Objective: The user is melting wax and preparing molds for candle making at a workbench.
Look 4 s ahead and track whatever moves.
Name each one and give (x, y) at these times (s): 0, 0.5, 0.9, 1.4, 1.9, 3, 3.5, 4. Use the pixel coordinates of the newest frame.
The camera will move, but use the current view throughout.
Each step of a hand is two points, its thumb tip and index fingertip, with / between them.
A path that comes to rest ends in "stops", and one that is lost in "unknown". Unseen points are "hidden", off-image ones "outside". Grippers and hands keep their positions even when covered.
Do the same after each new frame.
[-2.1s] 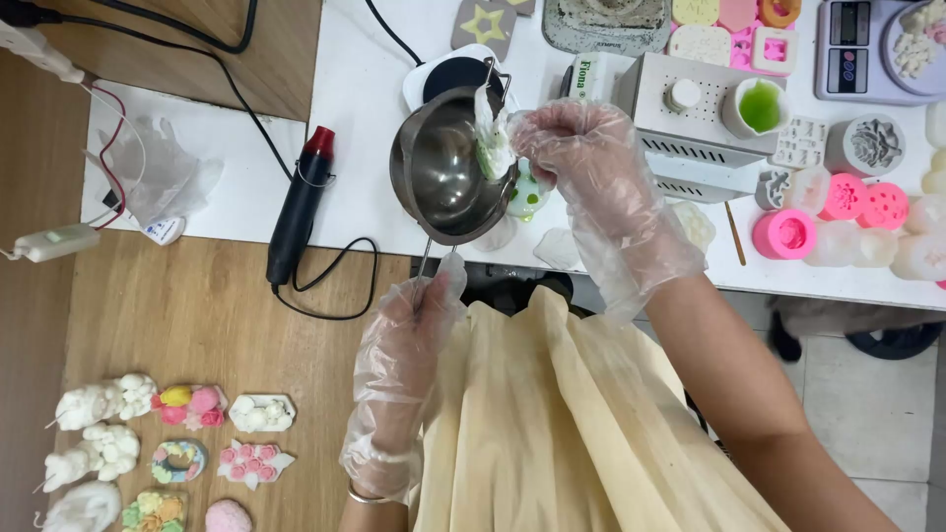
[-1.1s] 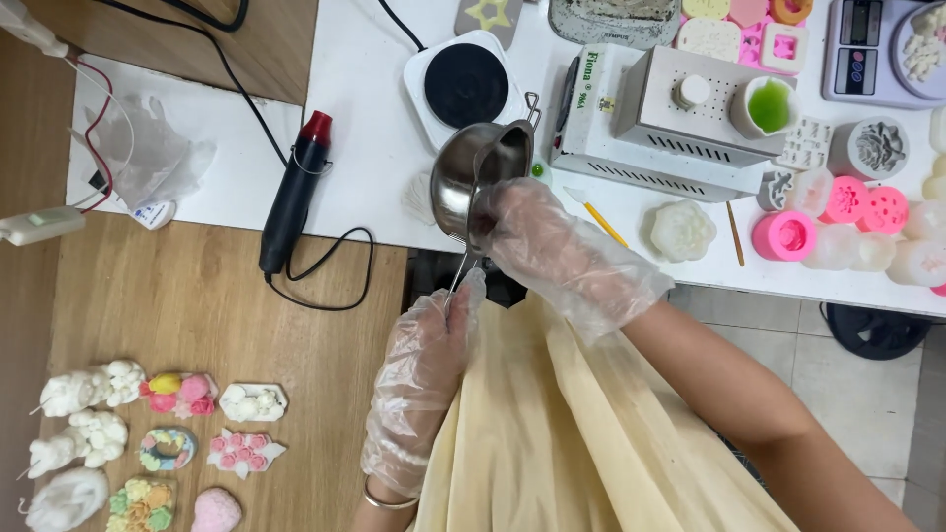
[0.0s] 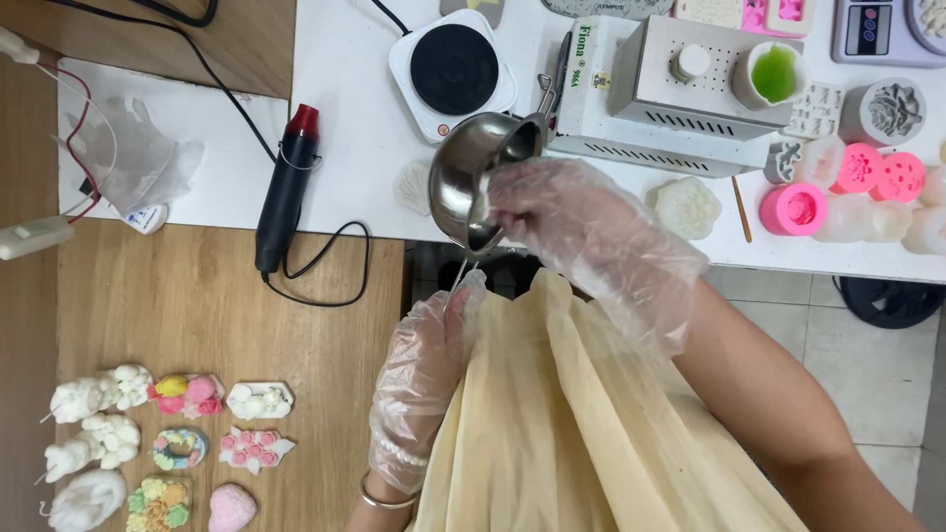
stainless steel melting pot: (480, 179) (456, 169) (503, 176) (409, 186) (416, 181) hidden hidden (416, 167)
crumpled green-stained tissue wad: (482, 201) (459, 163) (516, 171) (601, 182) (710, 199) (827, 268) (758, 216) (753, 208)
left hand: (462, 305)/(452, 319) (456, 312)/(454, 315) (483, 335)/(480, 308) (427, 327)/(437, 344) (415, 314)/(421, 350) unknown
right hand: (500, 217)/(485, 216) (478, 213)/(472, 198) (512, 197)/(509, 192) (625, 215)/(597, 193) (721, 223)/(705, 196) (829, 294)/(827, 276) (765, 238)/(766, 224) (763, 232)/(757, 229)

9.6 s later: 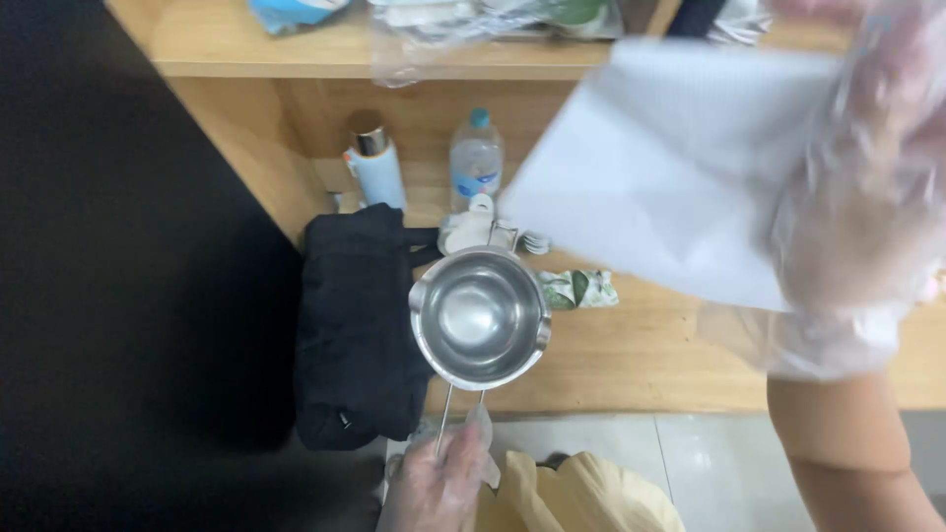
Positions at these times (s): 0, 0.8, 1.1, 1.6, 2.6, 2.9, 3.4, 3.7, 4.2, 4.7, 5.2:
stainless steel melting pot: (479, 318) outside outside outside outside outside outside outside outside outside outside
white tissue sheet: (673, 170) outside outside outside outside outside outside outside outside outside outside
left hand: (480, 485)/(491, 498) (854, 494)/(831, 502) (925, 516)/(905, 520) outside outside outside outside outside outside outside outside
right hand: (846, 124)/(849, 134) (919, 443)/(902, 421) outside outside outside outside outside outside outside outside outside

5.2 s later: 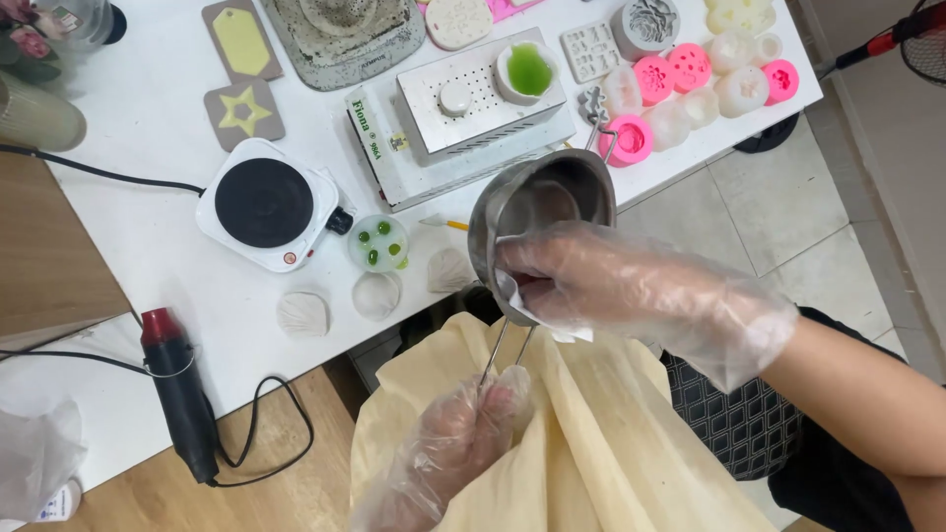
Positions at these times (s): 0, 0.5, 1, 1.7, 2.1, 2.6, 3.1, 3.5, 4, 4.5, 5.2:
stainless steel melting pot: (541, 229) (496, 248) (446, 201) (299, 208) (254, 222) (259, 213) (244, 204) (246, 196) stops
white tissue sheet: (535, 290) (472, 236) (491, 267) (708, 161) (645, 138) (663, 131) (717, 128) (702, 136) (609, 126) (603, 107) (603, 107)
small round white silicone mold half: (454, 95) (454, 95) (454, 95) (454, 95) (454, 95) (454, 95) (454, 95) (454, 95) (454, 95) (465, 103) (479, 115)
small round white silicone mold half: (454, 100) (454, 100) (454, 100) (454, 100) (454, 100) (454, 100) (454, 100) (454, 100) (454, 100) (467, 110) (485, 122)
left hand: (508, 396)/(510, 404) (418, 403)/(417, 427) (416, 373)/(425, 380) (347, 357)/(364, 369) (306, 340)/(329, 352) (305, 322)/(326, 332) (295, 311)/(317, 323) (253, 328)/(254, 323) (460, 237)/(374, 191) (503, 137)/(464, 93) (488, 138)/(456, 109)
right hand: (523, 301)/(490, 284) (516, 254)/(450, 239) (524, 267)/(465, 273) (748, 161)/(741, 140) (675, 114)/(671, 111) (649, 164)/(655, 157) (732, 149)/(719, 113) (716, 146)/(692, 129) (613, 134)/(606, 136) (636, 146)/(636, 144) (643, 165)/(640, 168)

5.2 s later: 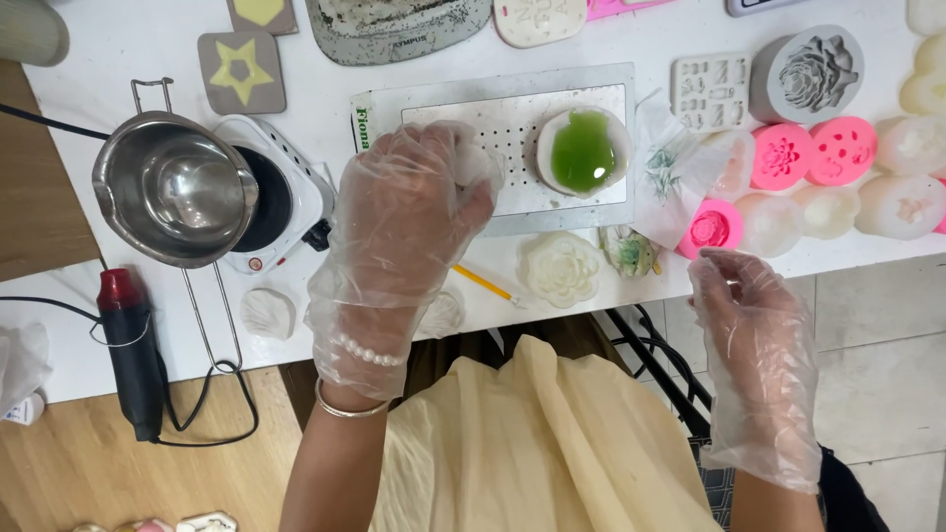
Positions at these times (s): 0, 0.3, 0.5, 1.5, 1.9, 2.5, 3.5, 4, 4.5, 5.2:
small round white silicone mold half: (473, 163) (466, 163) (460, 162) (520, 423) (543, 409) (512, 331) (510, 324) (472, 364) (465, 397) (439, 230)
small round white silicone mold half: (480, 171) (473, 172) (467, 171) (556, 411) (577, 405) (590, 363) (619, 367) (609, 404) (582, 434) (512, 285)
left hand: (488, 184)/(452, 137) (483, 181)/(446, 143) (477, 180)/(438, 147) (534, 479)/(479, 386) (557, 489)/(504, 380) (454, 335)/(422, 326) (443, 308)/(492, 322) (395, 337)/(460, 337) (398, 387)/(453, 385) (409, 234)/(425, 237)
right hand: (698, 264)/(698, 257) (687, 267)/(689, 264) (685, 269)/(685, 260) (531, 479)/(553, 350) (536, 465)/(553, 332) (629, 405)/(572, 290) (638, 412)/(626, 312) (600, 440)/(636, 332) (581, 457)/(614, 365) (518, 308)/(526, 244)

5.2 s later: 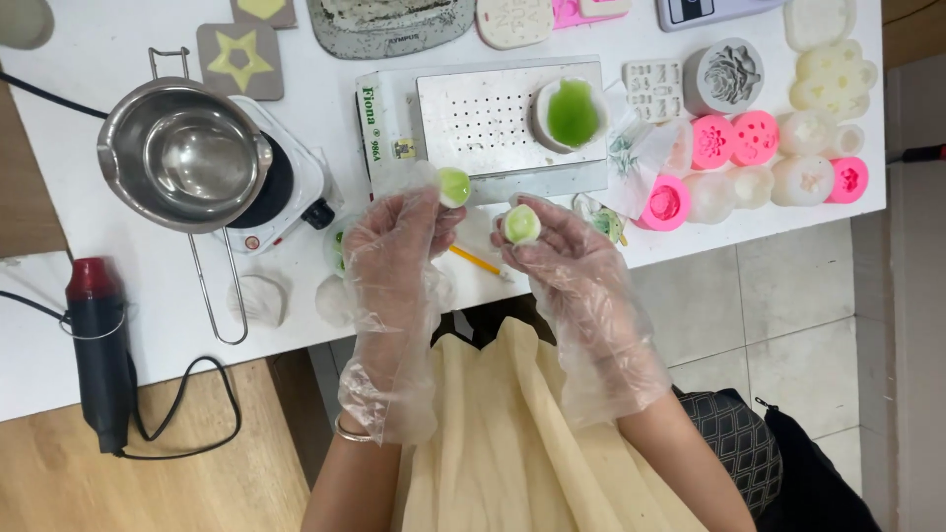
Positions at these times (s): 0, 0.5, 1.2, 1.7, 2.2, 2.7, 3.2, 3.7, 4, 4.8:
stainless steel melting pot: (183, 155) (183, 155) (183, 155) (183, 155) (203, 164) (191, 153) (209, 174) (197, 185) stops
small round white silicone mold half: (452, 186) (471, 125) (465, 148) stops
small round white silicone mold half: (520, 225) (521, 145) (499, 157) stops
left hand: (425, 192)/(435, 199) (456, 137)/(450, 135) (417, 195)/(415, 176) (253, 319)/(162, 300) (277, 305)/(277, 304) (240, 258)/(274, 276) (249, 276)/(279, 299) (148, 368)/(73, 358) (202, 384)/(149, 366) (635, 324)/(618, 323)
right hand: (526, 246)/(523, 201) (512, 170)/(530, 133) (540, 222)/(540, 214) (552, 275)/(560, 257) (528, 314)/(533, 289) (510, 337)/(516, 311) (505, 335)/(509, 309) (524, 337)/(534, 318) (578, 316)/(586, 293) (725, 300)/(702, 296)

